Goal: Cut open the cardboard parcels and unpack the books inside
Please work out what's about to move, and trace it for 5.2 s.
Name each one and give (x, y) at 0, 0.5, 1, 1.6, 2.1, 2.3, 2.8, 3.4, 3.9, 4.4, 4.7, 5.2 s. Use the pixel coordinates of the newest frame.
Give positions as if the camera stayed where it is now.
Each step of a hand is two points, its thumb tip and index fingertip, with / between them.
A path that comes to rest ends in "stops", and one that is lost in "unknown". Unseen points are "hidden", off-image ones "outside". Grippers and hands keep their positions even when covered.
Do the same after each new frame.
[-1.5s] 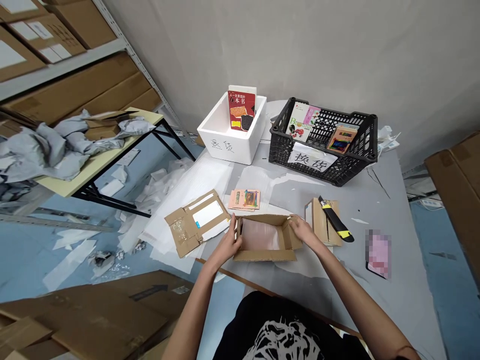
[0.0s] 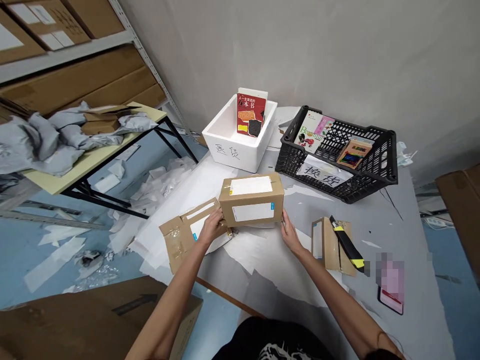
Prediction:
larger cardboard box with white labels: (252, 200) (256, 189) (283, 271) (276, 278) (282, 275) (286, 269) (293, 275) (288, 267) (291, 263) stops
black and yellow utility knife: (348, 245) (348, 245) (348, 245) (348, 245) (348, 245) (348, 245) (345, 232) (294, 257) (286, 258) (288, 262) (287, 262) (295, 267)
left hand: (219, 224)/(225, 222) (217, 218)/(220, 221) (250, 260)/(255, 257) (255, 259)/(252, 250) (269, 242)/(267, 238) (263, 241)/(262, 240) (273, 258)/(262, 245) (283, 264)/(267, 247) stops
right hand: (281, 224)/(281, 206) (291, 232)/(301, 208) (304, 302)/(313, 279) (297, 322)/(292, 299) (303, 311)/(301, 324) (331, 268)/(334, 268) (340, 246)/(343, 232) (315, 273)/(299, 250) (302, 274)/(286, 253) (301, 277)/(286, 255) (301, 278)/(286, 257) (311, 285)/(293, 262)

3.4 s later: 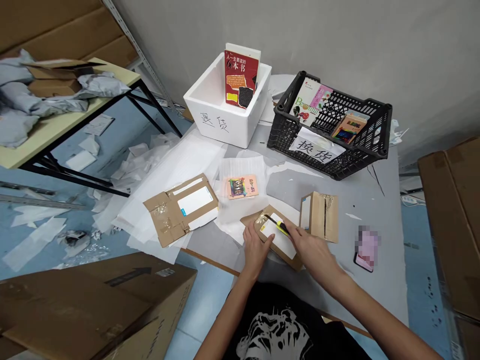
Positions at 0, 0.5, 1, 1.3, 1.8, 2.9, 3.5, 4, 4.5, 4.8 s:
larger cardboard box with white labels: (276, 236) (279, 233) (279, 232) (279, 232) (280, 233) (284, 238) (270, 234) (258, 223) stops
black and yellow utility knife: (281, 227) (274, 228) (275, 232) (275, 232) (282, 236) (351, 279) (312, 238) (284, 219) (285, 220) (289, 224)
left hand: (271, 234)/(255, 219) (271, 234)/(255, 220) (270, 234)/(255, 220) (269, 234)/(255, 219) (269, 234)/(254, 219) (278, 255)/(297, 227) (257, 253)/(259, 215) (253, 242)/(248, 210) (254, 244)/(248, 212) (255, 245)/(250, 214)
right hand: (301, 239)/(286, 221) (289, 241)/(274, 224) (287, 244)/(274, 226) (287, 245)/(274, 227) (296, 250)/(280, 231) (357, 290)/(352, 271) (324, 247)/(311, 228) (292, 223)/(281, 212) (292, 223)/(281, 213) (298, 227)/(286, 217)

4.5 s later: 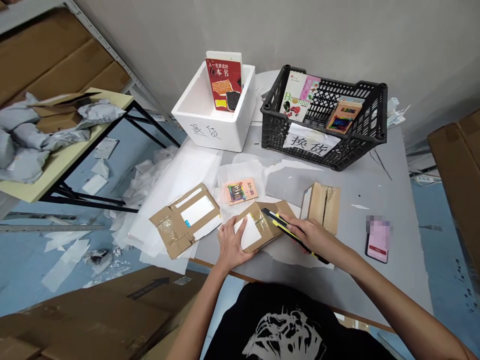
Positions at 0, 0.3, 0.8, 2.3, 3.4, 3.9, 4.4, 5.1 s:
larger cardboard box with white labels: (259, 227) (260, 228) (261, 227) (266, 250) (251, 221) (249, 221) (251, 224) (253, 228)
black and yellow utility knife: (282, 223) (286, 226) (292, 243) (308, 240) (277, 218) (275, 220) (278, 229) (287, 250)
left hand: (256, 248)/(247, 217) (258, 249)/(249, 219) (259, 249)/(250, 220) (254, 253)/(281, 265) (249, 241)/(240, 207) (248, 242)/(239, 209) (249, 245)/(242, 212) (253, 247)/(249, 217)
right hand: (289, 225)/(278, 215) (295, 228)/(283, 219) (306, 246)/(290, 233) (309, 234)/(303, 220) (284, 224)/(272, 209) (284, 224)/(272, 212) (289, 233)/(275, 220) (301, 259)/(285, 243)

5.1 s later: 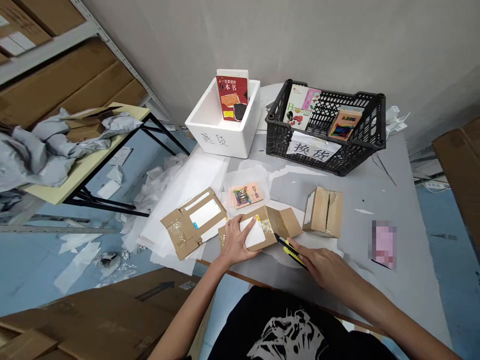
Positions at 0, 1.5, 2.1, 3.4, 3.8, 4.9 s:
larger cardboard box with white labels: (259, 229) (268, 235) (266, 234) (268, 235) (259, 236) (213, 230)
black and yellow utility knife: (291, 250) (333, 216) stops
left hand: (259, 247)/(255, 218) (264, 234)/(258, 218) (250, 228)/(258, 215) (261, 246)/(268, 239) (264, 251)/(258, 250) (185, 290)/(204, 273)
right hand: (304, 256)/(289, 242) (273, 230)/(286, 221) (272, 229)/(285, 220) (284, 225)/(290, 206) (273, 219)/(273, 208) (261, 189)/(247, 198)

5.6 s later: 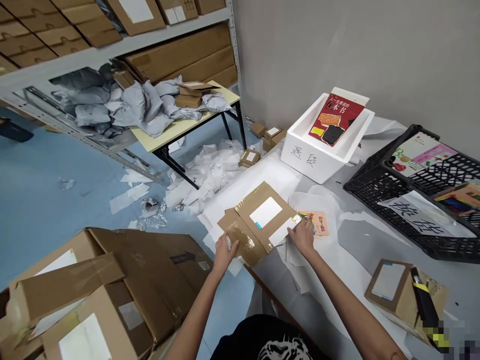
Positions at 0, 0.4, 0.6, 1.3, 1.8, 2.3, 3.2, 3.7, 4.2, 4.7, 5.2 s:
larger cardboard box with white labels: (259, 222) (255, 223) (255, 224) (259, 235) (245, 221) (250, 225) (251, 224) (262, 224) stops
black and yellow utility knife: (425, 303) (425, 303) (425, 303) (425, 303) (425, 303) (425, 303) (425, 303) (415, 285) (443, 306) (415, 308) (406, 296)
small taped cardboard box: (401, 295) (401, 295) (401, 295) (401, 295) (401, 295) (401, 295) (401, 295) (401, 295) (407, 288) (387, 296) (381, 290)
left hand: (237, 241)/(229, 231) (245, 235)/(233, 224) (241, 235)/(225, 227) (234, 255)/(241, 244) (242, 253)/(251, 249) (237, 223)/(229, 214) (256, 227)/(255, 215) (327, 247)/(326, 234) (407, 302)/(392, 271) (382, 305)/(369, 279) (381, 303)/(365, 277)
right hand: (291, 228)/(299, 220) (280, 224)/(288, 207) (280, 227)/(289, 212) (295, 212)/(289, 211) (278, 205)/(279, 205) (270, 229)/(274, 226) unknown

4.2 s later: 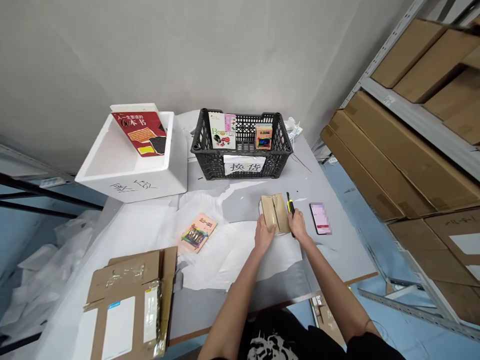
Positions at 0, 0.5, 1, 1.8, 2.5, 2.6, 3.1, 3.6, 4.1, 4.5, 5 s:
black and yellow utility knife: (290, 206) (282, 222) (273, 222) (282, 260) (313, 244) (312, 242) (286, 228) (282, 230) (285, 234) (291, 242) (296, 250)
small taped cardboard box: (275, 214) (270, 231) (266, 231) (269, 231) (271, 231) (271, 231) (271, 232) (268, 232) (271, 235) stops
left hand: (275, 225)/(262, 213) (265, 244)/(254, 234) (264, 243)/(253, 234) (264, 242)/(253, 233) (278, 235)/(286, 218) unknown
right hand: (291, 213)/(290, 213) (285, 229)/(282, 228) (278, 235)/(271, 218) (295, 278)/(282, 259) (318, 250)/(313, 244) (318, 248)/(311, 243) (298, 236)/(288, 224) (293, 236)/(283, 227) (298, 243)/(287, 232) (303, 250)/(292, 239) (310, 260)/(296, 245)

